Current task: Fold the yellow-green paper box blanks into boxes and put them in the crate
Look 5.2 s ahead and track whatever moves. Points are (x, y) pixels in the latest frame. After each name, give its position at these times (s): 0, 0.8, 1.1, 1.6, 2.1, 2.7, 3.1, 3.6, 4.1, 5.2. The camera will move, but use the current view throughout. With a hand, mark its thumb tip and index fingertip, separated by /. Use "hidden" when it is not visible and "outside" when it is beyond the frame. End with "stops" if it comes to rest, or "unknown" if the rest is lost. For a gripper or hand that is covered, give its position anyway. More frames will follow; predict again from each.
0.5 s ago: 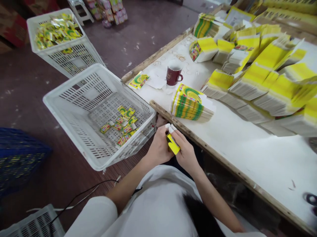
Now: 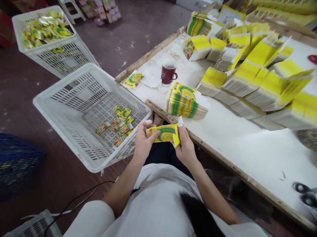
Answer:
yellow-green paper box: hidden hidden hidden hidden (186, 95) (152, 128) (157, 130) (165, 138) (169, 131) (165, 132)
right hand: (175, 140)/(180, 124) (171, 140)/(167, 136) (171, 139)/(176, 121) (174, 128)/(171, 118) (191, 98)/(194, 98) (164, 136)/(167, 134) (162, 141)/(166, 135) (178, 139)/(170, 143) (177, 135)/(182, 127) (177, 136)/(177, 122)

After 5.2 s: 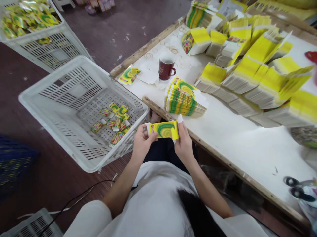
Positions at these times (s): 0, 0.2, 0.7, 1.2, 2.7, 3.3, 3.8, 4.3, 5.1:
yellow-green paper box: (163, 130) (162, 130) (165, 131) (154, 126) (119, 106) hidden hidden hidden hidden
yellow-green paper box: hidden hidden hidden (186, 90) (188, 81) (168, 97) (166, 105) (173, 111) (177, 111)
left hand: (159, 132)/(151, 126) (158, 131)/(150, 123) (162, 133)/(156, 125) (151, 127)/(144, 120) (121, 111)/(109, 108) (162, 108)/(164, 99) (164, 108)/(160, 109) (174, 129)/(169, 109) (172, 123)/(172, 106)
right hand: (175, 134)/(176, 120) (172, 137)/(167, 128) (172, 136)/(175, 120) (164, 130)/(158, 115) (190, 97)/(190, 93) (179, 114)/(182, 108) (177, 116)/(174, 111) (184, 114)/(198, 93) (182, 117)/(175, 104)

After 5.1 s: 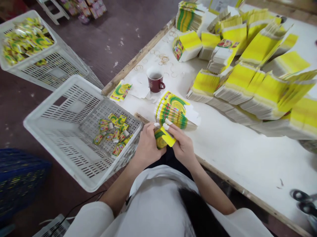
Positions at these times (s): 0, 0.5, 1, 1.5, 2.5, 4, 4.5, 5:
yellow-green paper box: (164, 137) (163, 138) (163, 138) (157, 132) hidden hidden hidden hidden
yellow-green paper box: (179, 105) (179, 105) (179, 105) (179, 105) (177, 104) (155, 151) (171, 144) (165, 136)
left hand: (163, 143)/(161, 128) (164, 145)/(163, 127) (166, 146)/(161, 128) (154, 132)/(146, 122) (107, 130)/(89, 124) (148, 157)/(159, 126) (172, 152)/(167, 134) (168, 142)/(153, 122)
right hand: (172, 138)/(163, 127) (172, 144)/(165, 140) (169, 144)/(163, 137) (168, 140)/(164, 134) (185, 114)/(186, 109) (177, 144)/(167, 149) (167, 139)/(162, 126) (173, 137)/(172, 119)

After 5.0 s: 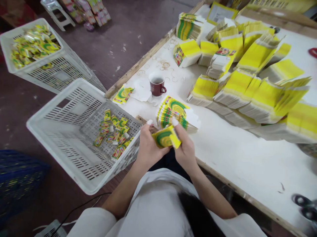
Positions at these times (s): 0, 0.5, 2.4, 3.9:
yellow-green paper box: (166, 138) (160, 135) hidden hidden
yellow-green paper box: (180, 109) (180, 109) (177, 108) (172, 113)
left hand: (169, 144)/(155, 125) (157, 132)/(149, 124) (121, 131)/(112, 128) (162, 112)/(183, 117)
right hand: (174, 139)/(174, 122) (172, 142)/(166, 133) (181, 118)/(183, 114) (182, 124)/(181, 118)

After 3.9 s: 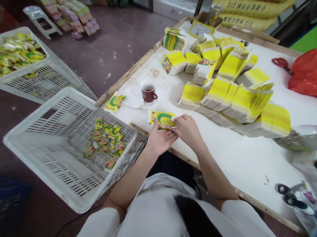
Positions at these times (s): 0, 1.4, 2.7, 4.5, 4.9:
yellow-green paper box: (164, 118) (147, 137) (160, 143) (161, 139) (158, 145)
left hand: (154, 118)/(175, 122) (138, 133)/(156, 129) (165, 153)/(156, 133) (159, 148)/(157, 133) (155, 156)/(154, 138)
right hand: (175, 128)/(173, 122) (161, 145)/(164, 146) (166, 142)/(162, 128) (165, 141)/(160, 128) (166, 151)/(159, 146)

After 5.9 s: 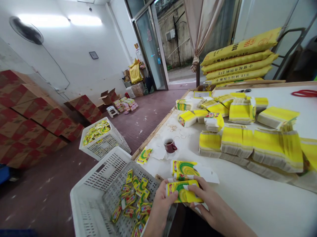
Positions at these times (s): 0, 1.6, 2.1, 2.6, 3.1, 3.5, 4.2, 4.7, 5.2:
yellow-green paper box: (188, 169) (188, 166) (189, 161) (173, 177) (164, 183) (179, 187) (194, 205) (190, 190) (187, 192)
right hand: (195, 202)/(186, 192) (197, 177)/(198, 167) (200, 166)/(203, 161) (192, 185)/(191, 179) (176, 210)/(179, 195) (194, 189)/(192, 190) (191, 195)/(184, 180) (200, 197)/(187, 176) (196, 205)/(186, 189)

